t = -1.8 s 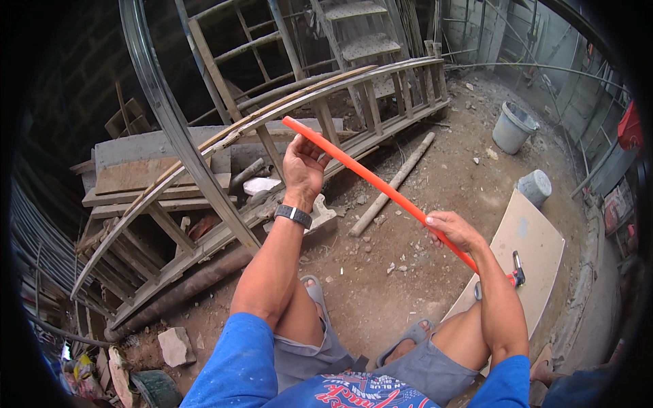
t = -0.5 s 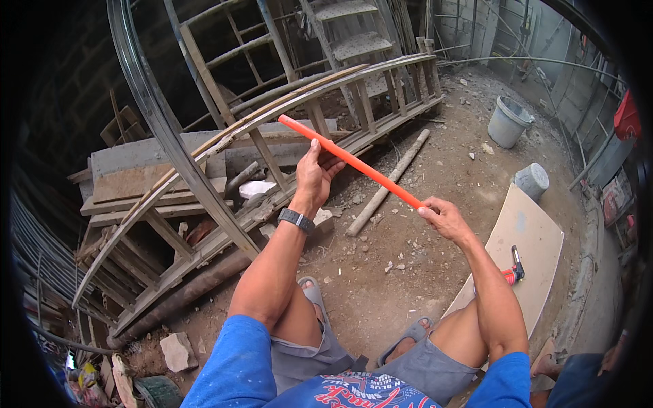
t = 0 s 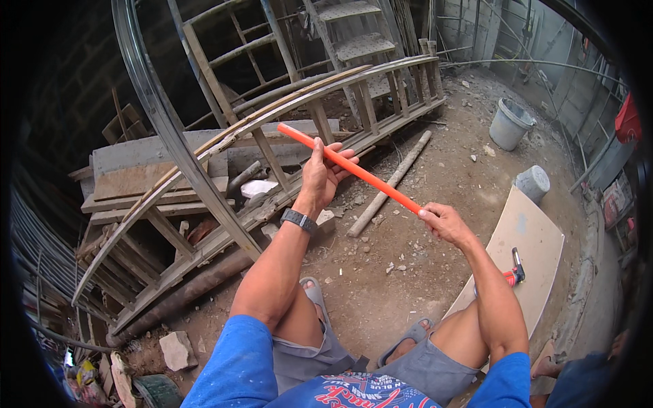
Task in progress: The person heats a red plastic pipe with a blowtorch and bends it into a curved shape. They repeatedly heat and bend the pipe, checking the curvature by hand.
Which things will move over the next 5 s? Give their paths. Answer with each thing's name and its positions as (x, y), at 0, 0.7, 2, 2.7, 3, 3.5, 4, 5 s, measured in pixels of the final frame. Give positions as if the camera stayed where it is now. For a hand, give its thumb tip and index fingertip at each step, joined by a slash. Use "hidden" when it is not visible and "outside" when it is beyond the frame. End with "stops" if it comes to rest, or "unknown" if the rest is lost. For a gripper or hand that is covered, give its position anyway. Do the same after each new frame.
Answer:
red-orange plastic pipe: (386, 189) (386, 200) (372, 212) (375, 213) (384, 201) (392, 199) (392, 199) (388, 208)
left hand: (314, 139)/(341, 146) (287, 137)/(314, 138) (260, 149)/(286, 147) (264, 139)/(291, 142) (305, 139)/(307, 141) (320, 138)/(324, 137) (329, 141)/(333, 139) (347, 147)/(357, 160)
right hand: (420, 211)/(421, 222) (417, 220)/(421, 234) (395, 230)/(399, 246) (397, 232)/(402, 247) (410, 223)/(414, 238) (416, 221)/(421, 236) (412, 222)/(416, 237) (402, 228)/(408, 247)

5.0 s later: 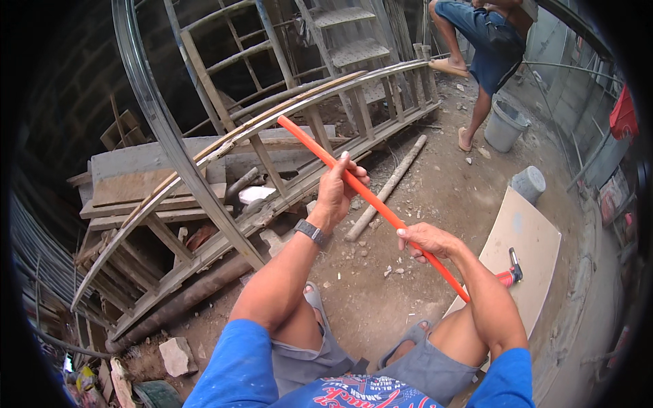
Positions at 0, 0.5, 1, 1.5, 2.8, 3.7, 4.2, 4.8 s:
red-orange plastic pipe: (385, 211) (391, 224) (421, 199) (415, 199) (395, 196) (391, 222) (411, 198) (428, 197)
left hand: (343, 152)/(354, 165) (265, 144)/(274, 157) (291, 163)/(295, 170) (314, 154)/(334, 165) (332, 150)/(344, 152) (274, 148)/(279, 155) (311, 147)/(324, 149) (318, 216)/(316, 217)
right hand: (399, 231)/(405, 249) (405, 243)/(419, 253) (428, 214)/(441, 221) (422, 214)/(438, 210) (404, 210)/(419, 216) (388, 236)/(397, 230) (414, 215)/(420, 215) (421, 209)/(430, 209)

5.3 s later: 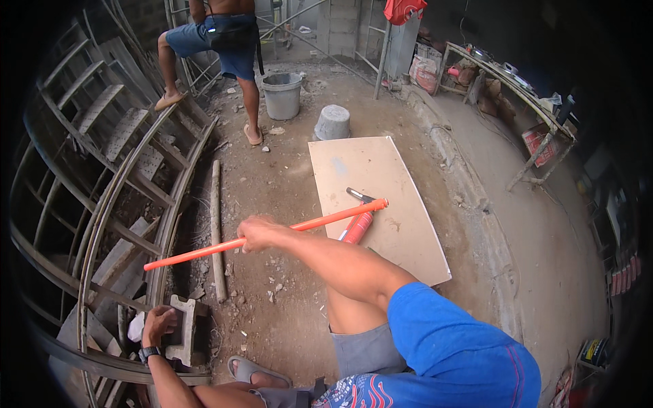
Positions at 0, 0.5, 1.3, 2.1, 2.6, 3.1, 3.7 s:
red-orange plastic pipe: (263, 237) (269, 242) (265, 243) (265, 245) (249, 250) (252, 246) (244, 246)
left hand: (171, 310)/(172, 312) (173, 299)/(167, 292) (197, 322)/(189, 309) (209, 297)/(204, 301) (200, 289)/(191, 298) (209, 298)/(197, 299) (196, 305)/(188, 306)
right hand: (247, 253)/(249, 243) (261, 264)/(256, 255) (260, 265)/(258, 255) (255, 267)/(258, 255) (245, 264)/(251, 252) (249, 265)/(253, 251) (250, 254)/(250, 247)

